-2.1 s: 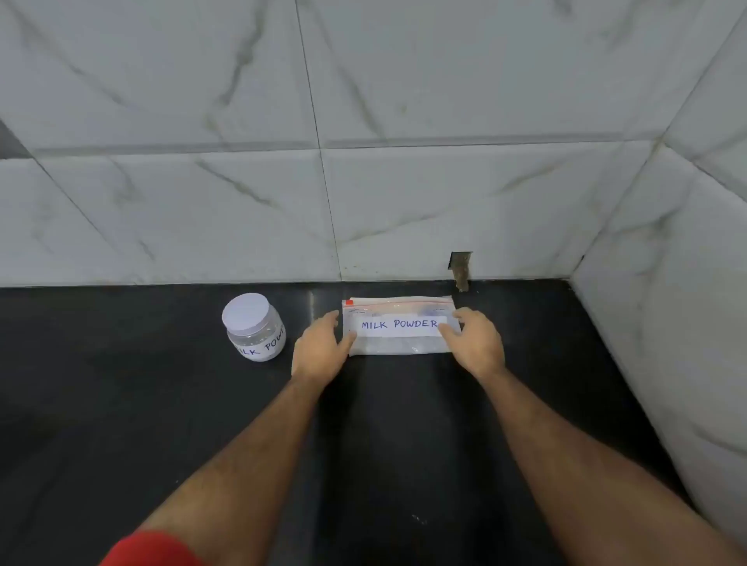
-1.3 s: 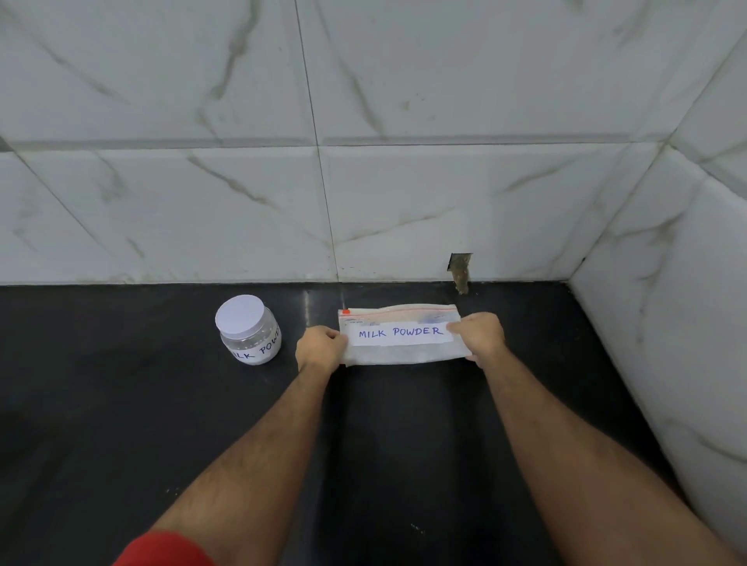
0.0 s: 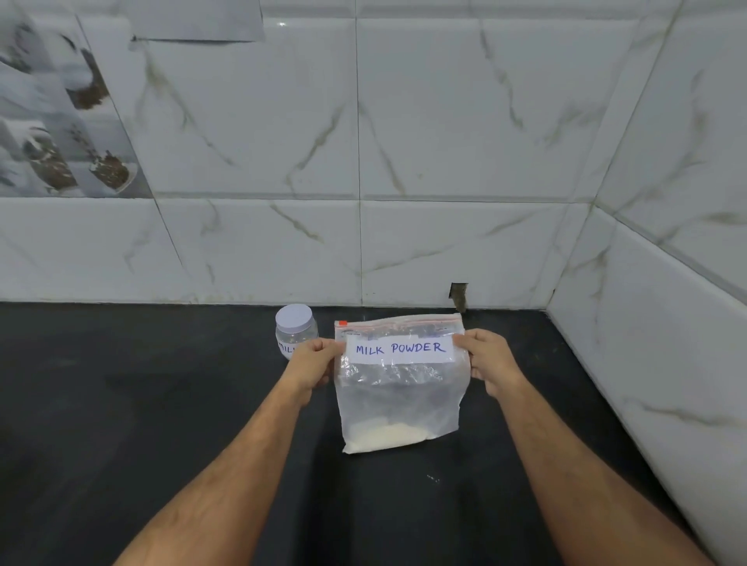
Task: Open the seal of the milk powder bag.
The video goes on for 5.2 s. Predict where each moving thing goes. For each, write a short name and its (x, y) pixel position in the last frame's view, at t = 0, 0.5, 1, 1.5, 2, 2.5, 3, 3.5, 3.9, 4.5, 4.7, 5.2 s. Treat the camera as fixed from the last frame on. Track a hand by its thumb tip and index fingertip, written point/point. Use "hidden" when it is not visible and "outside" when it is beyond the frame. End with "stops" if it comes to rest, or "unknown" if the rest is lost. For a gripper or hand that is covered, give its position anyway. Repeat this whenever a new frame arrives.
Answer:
clear zip bag of milk powder: (400, 382) (398, 376) (392, 375) (389, 377) (392, 375) (396, 375) (400, 374) (397, 374) (393, 372) (393, 369) (392, 369) (402, 362)
left hand: (343, 347)/(347, 353) (331, 317)/(336, 323) (327, 315)/(333, 320) (325, 315)/(334, 321) (323, 315)/(330, 327) (324, 313)/(331, 325) (328, 311)/(334, 323) (323, 311)/(326, 326) (317, 311)/(323, 325) (330, 308)/(333, 314) (327, 310)/(331, 317) (363, 288)/(355, 328)
right hand: (453, 339)/(452, 346) (444, 299)/(459, 286) (343, 310)/(343, 302) (337, 313)/(341, 317) (359, 310)/(354, 317) (376, 308)/(371, 315) (404, 307)/(398, 315) (430, 303)/(424, 310) (450, 301)/(449, 307) (425, 307)/(444, 317) (416, 317)/(423, 322) (416, 303)/(416, 310)

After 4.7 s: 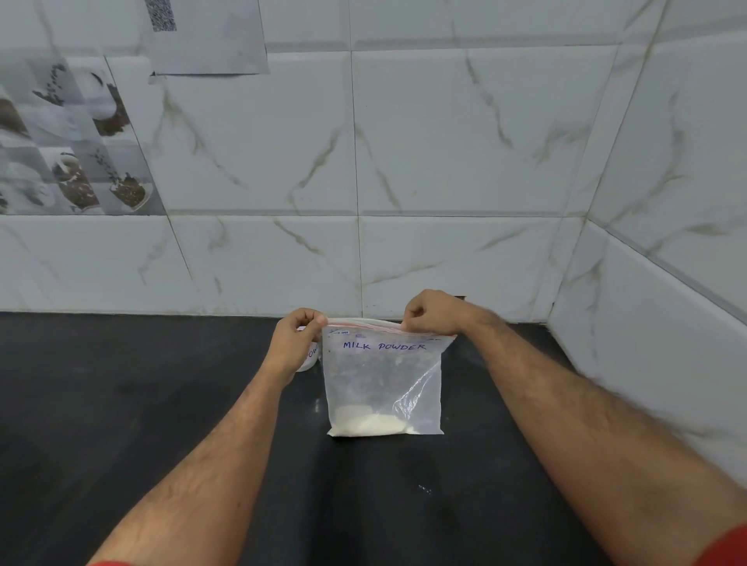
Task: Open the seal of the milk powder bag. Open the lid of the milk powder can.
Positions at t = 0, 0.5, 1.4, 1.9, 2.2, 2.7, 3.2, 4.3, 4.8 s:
clear zip bag of milk powder: (384, 377) (394, 370) (422, 317) (457, 326) (465, 336) (470, 335) (462, 340) stops
clear labeled jar: (309, 357) (309, 357) (309, 357) (309, 357) (309, 357) (309, 357) (309, 357) (323, 330) (345, 359)
white round jar lid: (291, 325) (291, 325) (291, 325) (291, 325) (291, 325) (291, 325) (291, 325) (315, 304) (339, 322)
left hand: (321, 318)/(325, 325) (356, 297)/(348, 336) (395, 264)/(392, 275) (455, 268)/(442, 288) (428, 306)/(423, 312) (370, 323)/(369, 320) (275, 336)/(266, 326) (314, 328)/(306, 327) (337, 304)/(341, 314)
right hand: (408, 326)/(415, 331) (408, 312)/(407, 318) (471, 278)/(465, 282) (495, 299)/(498, 302) (503, 289)/(500, 308) (414, 323)/(419, 314) (321, 349)/(331, 326) (312, 357)/(333, 319) (332, 369)/(350, 350)

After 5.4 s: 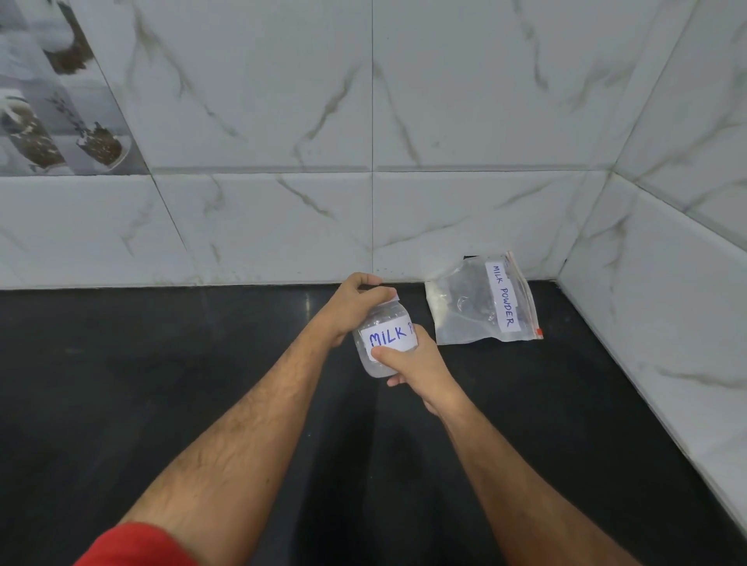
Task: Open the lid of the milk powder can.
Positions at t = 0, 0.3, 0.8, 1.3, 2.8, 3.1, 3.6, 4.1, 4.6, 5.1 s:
clear labeled jar: (386, 340) (383, 341) (390, 342) (385, 341) (377, 358) (377, 355) (358, 366) (349, 379) (318, 378) (311, 377)
white round jar lid: (384, 299) (374, 304) (383, 305) (380, 304) (368, 319) (325, 329) (288, 381) (278, 388) (277, 390) (270, 387)
left hand: (394, 292)/(382, 284) (391, 291)/(375, 295) (374, 305)/(367, 288) (390, 309)/(368, 281) (389, 328)/(376, 312) (320, 296)/(334, 321) (281, 379)/(281, 377) (261, 386)/(258, 377) (274, 380)/(275, 365) (288, 396)/(285, 369)
right hand: (369, 349)/(390, 328) (362, 361)/(393, 321) (380, 352)/(401, 321) (373, 355)/(396, 318) (365, 379)/(387, 330) (367, 376)/(389, 332) (349, 389)/(371, 346) (338, 404)/(364, 363) (308, 408)/(333, 366) (301, 412)/(330, 361)

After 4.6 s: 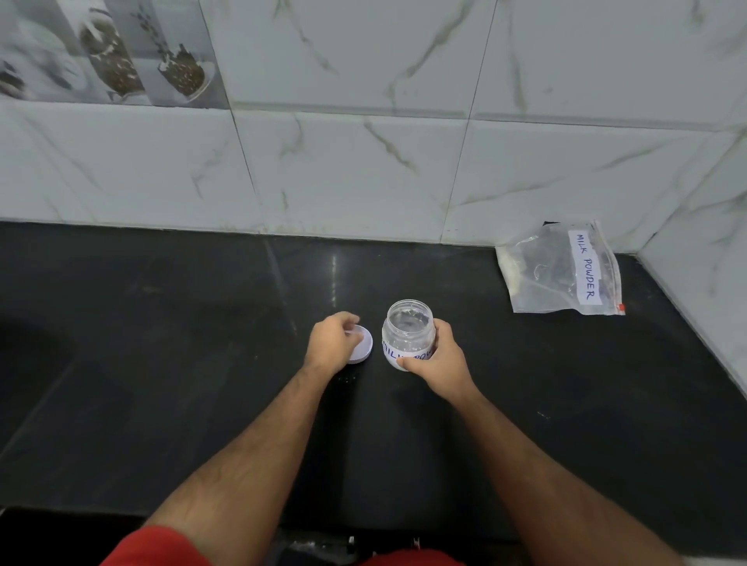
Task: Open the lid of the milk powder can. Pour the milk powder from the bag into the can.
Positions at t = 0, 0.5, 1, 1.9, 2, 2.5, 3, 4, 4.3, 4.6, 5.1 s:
clear zip bag of milk powder: (559, 271) (559, 271) (559, 271) (559, 271) (562, 271) (576, 268) (547, 280) (511, 275) (515, 261) (524, 281) (519, 299)
left hand: (357, 334)/(355, 319) (375, 351)/(368, 325) (446, 283)/(444, 265) (570, 268)/(557, 257) (574, 267)/(560, 257) (579, 237)/(578, 240) (575, 210)/(550, 229) (494, 213)/(497, 221) (490, 230)/(486, 240) (490, 241)/(488, 249) (497, 255)/(492, 262)
right hand: (399, 364)/(421, 325) (389, 367)/(414, 320) (490, 315)/(500, 291) (622, 274)/(628, 266) (621, 276)/(621, 272) (620, 248)/(620, 247) (570, 236)/(569, 236) (585, 212)/(572, 223) (587, 198)/(569, 197) (596, 211)/(583, 203) (594, 241)/(580, 244)

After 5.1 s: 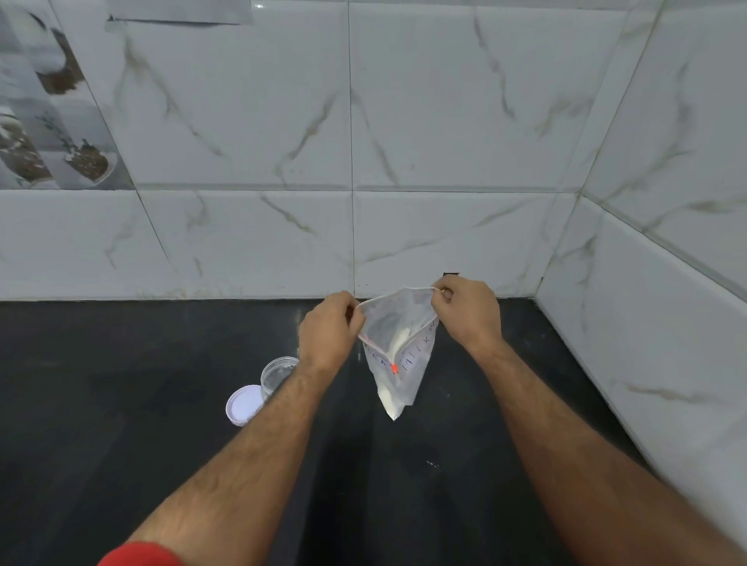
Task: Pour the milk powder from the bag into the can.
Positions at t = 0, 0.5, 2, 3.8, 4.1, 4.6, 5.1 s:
clear zip bag of milk powder: (398, 348) (393, 349) (398, 369) (319, 298) (309, 300) (286, 277) (285, 274)
left hand: (359, 308)/(357, 315) (368, 312)/(359, 317) (377, 342)/(342, 344) (246, 270)/(252, 279) (240, 263)/(244, 268) (254, 249)/(259, 246) (262, 245)/(261, 246)
right hand: (441, 291)/(434, 294) (417, 328)/(413, 327) (416, 306)/(404, 312) (410, 263)/(365, 264) (392, 261)/(371, 262) (363, 282)/(344, 293) (356, 300)/(349, 299)

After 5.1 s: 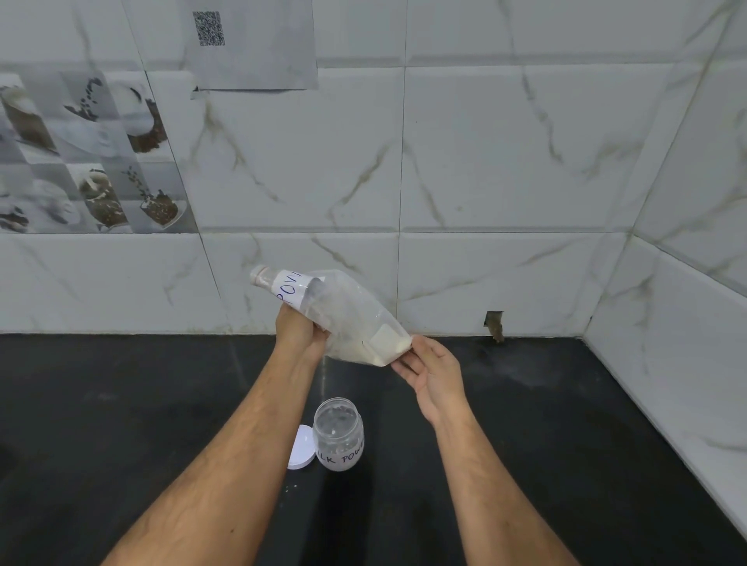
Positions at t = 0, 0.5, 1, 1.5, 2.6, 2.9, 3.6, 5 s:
clear zip bag of milk powder: (344, 315) (364, 323) (359, 321) (384, 320) (402, 301) (418, 283) (387, 323) (351, 359)
left hand: (321, 286)/(319, 287) (293, 298)/(302, 292) (300, 312)/(306, 288) (330, 260)/(324, 286) (360, 239)/(363, 256) (367, 224)/(370, 241) (333, 329)/(329, 326) (322, 413)/(303, 420)
right hand: (411, 341)/(404, 340) (443, 295)/(436, 297) (448, 292)/(438, 297) (457, 314)/(448, 315) (465, 379)/(380, 341) (433, 358)/(391, 343) (502, 334)/(439, 307) (398, 303)/(404, 310)

